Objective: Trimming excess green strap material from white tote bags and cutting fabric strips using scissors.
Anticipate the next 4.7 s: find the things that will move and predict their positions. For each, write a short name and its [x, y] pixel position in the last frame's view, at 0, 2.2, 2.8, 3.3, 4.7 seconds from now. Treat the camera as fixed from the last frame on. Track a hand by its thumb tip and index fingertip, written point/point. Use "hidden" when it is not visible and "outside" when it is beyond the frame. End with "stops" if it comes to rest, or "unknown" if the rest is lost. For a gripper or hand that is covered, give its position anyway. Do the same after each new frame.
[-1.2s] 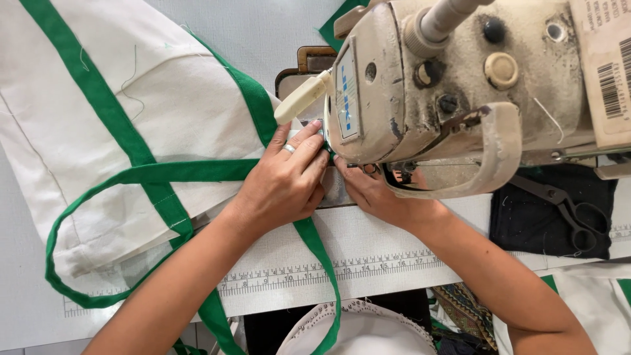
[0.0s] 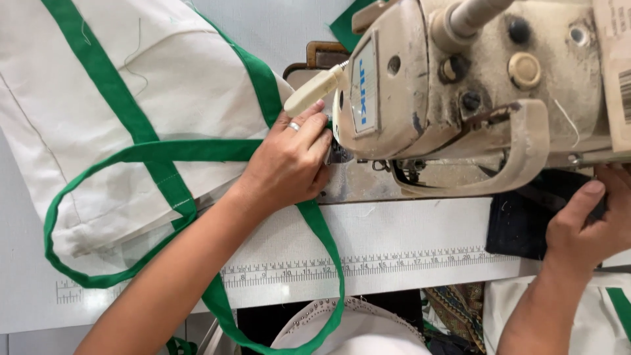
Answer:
white tote bag with green straps: [138, 123] [68, 198] [69, 210] [52, 206] [45, 194]
large black scissors: [552, 195] [552, 195] [530, 207] [357, 267] [321, 242]
left hand: [329, 160]/[333, 135] [298, 142]/[284, 140] [273, 131]/[273, 125] [263, 123]/[264, 126] [260, 124]/[262, 129]
right hand: [598, 181]/[597, 169] [592, 232]/[594, 217] [552, 262]/[560, 244] [395, 347]/[382, 331] [340, 304]/[334, 307]

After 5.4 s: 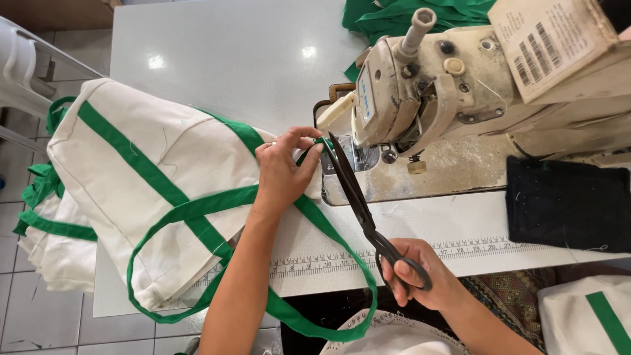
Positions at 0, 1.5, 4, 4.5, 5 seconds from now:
white tote bag with green straps: [163, 187] [165, 188] outside outside outside
large black scissors: [369, 227] [354, 228] hidden hidden hidden
left hand: [317, 147]/[319, 138] [311, 141]/[313, 139] outside outside outside

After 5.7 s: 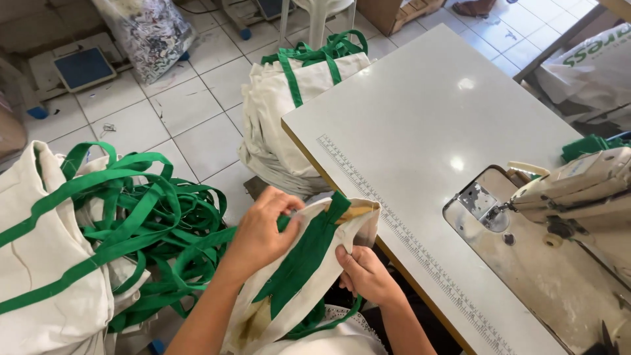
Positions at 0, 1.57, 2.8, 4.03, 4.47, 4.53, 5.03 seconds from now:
white tote bag with green straps: [301, 266] [281, 248] [299, 254] [300, 251] stops
left hand: [300, 219]/[301, 210] [272, 172]/[262, 197] [368, 261]/[354, 273] [368, 261]/[356, 273] [367, 260]/[357, 270] [366, 261]/[357, 270] [312, 201]/[324, 206]
right hand: [336, 248]/[350, 288] [323, 269]/[308, 270] unknown

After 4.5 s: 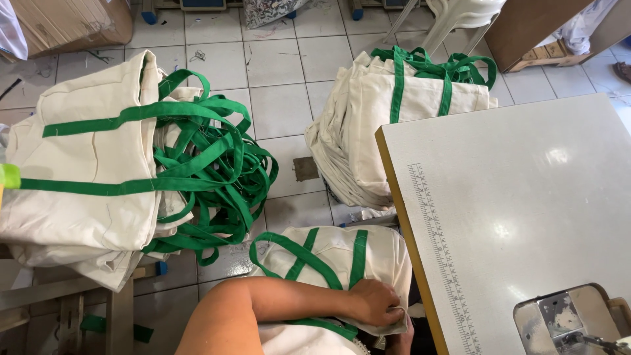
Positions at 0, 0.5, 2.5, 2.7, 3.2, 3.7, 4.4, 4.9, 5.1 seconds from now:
left hand: [403, 312]/[387, 314] [382, 230]/[390, 240] outside [540, 344]/outside [478, 254]/[476, 257] [484, 263]/[480, 264] [482, 269]/[480, 269] [506, 345]/[516, 347] outside

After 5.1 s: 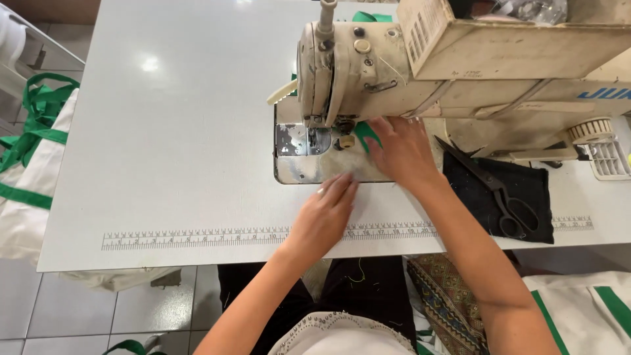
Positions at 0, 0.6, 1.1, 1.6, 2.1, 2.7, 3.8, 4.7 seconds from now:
green fabric strip: [366, 136] [358, 142] [359, 148] [357, 147] [344, 191] [265, 222] [264, 221] [246, 222]
left hand: [350, 206]/[356, 187] [362, 170]/[360, 161] [350, 169]/[344, 167] [353, 173]/[358, 167] [309, 235]/[325, 235] [241, 283]/[229, 252] [216, 274]/[229, 266] [168, 246]/[172, 243]
right hand: [365, 143]/[366, 129] [379, 127]/[382, 125] [402, 158]/[403, 154] [424, 170]/[423, 165] [422, 138]/[420, 133] [391, 124]/[387, 119] [322, 182]/[305, 182] [322, 190]/[311, 173]

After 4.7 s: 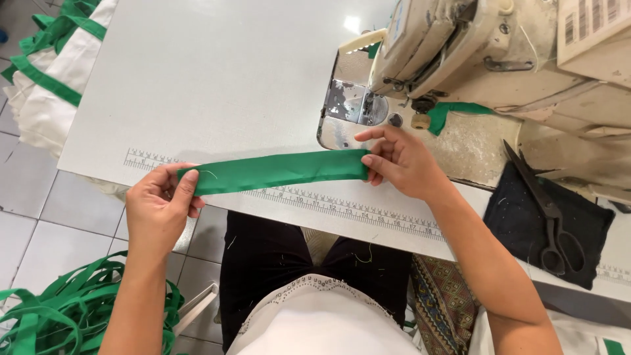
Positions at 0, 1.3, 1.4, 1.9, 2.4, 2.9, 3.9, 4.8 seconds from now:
green fabric strip: [278, 171] [262, 147] [262, 146] [288, 134] [289, 134] [290, 137] [300, 148] [303, 152]
white tote bag with green straps: [54, 69] [54, 69] [54, 69] [54, 69] [54, 69] [54, 69] [29, 18] [128, 96]
left hand: [192, 172]/[196, 170] [330, 209]/[315, 195] [336, 208]/[320, 194] [320, 197]/[313, 180] [316, 197]/[316, 184] [295, 191]/[288, 177] outside [265, 120]/[258, 93]
right hand: [367, 159]/[359, 138] [339, 188]/[332, 186] [336, 191]/[330, 189] [332, 185]/[324, 173] [327, 185]/[322, 178] [329, 190]/[325, 186] [328, 196]/[325, 193] [330, 191]/[328, 187]

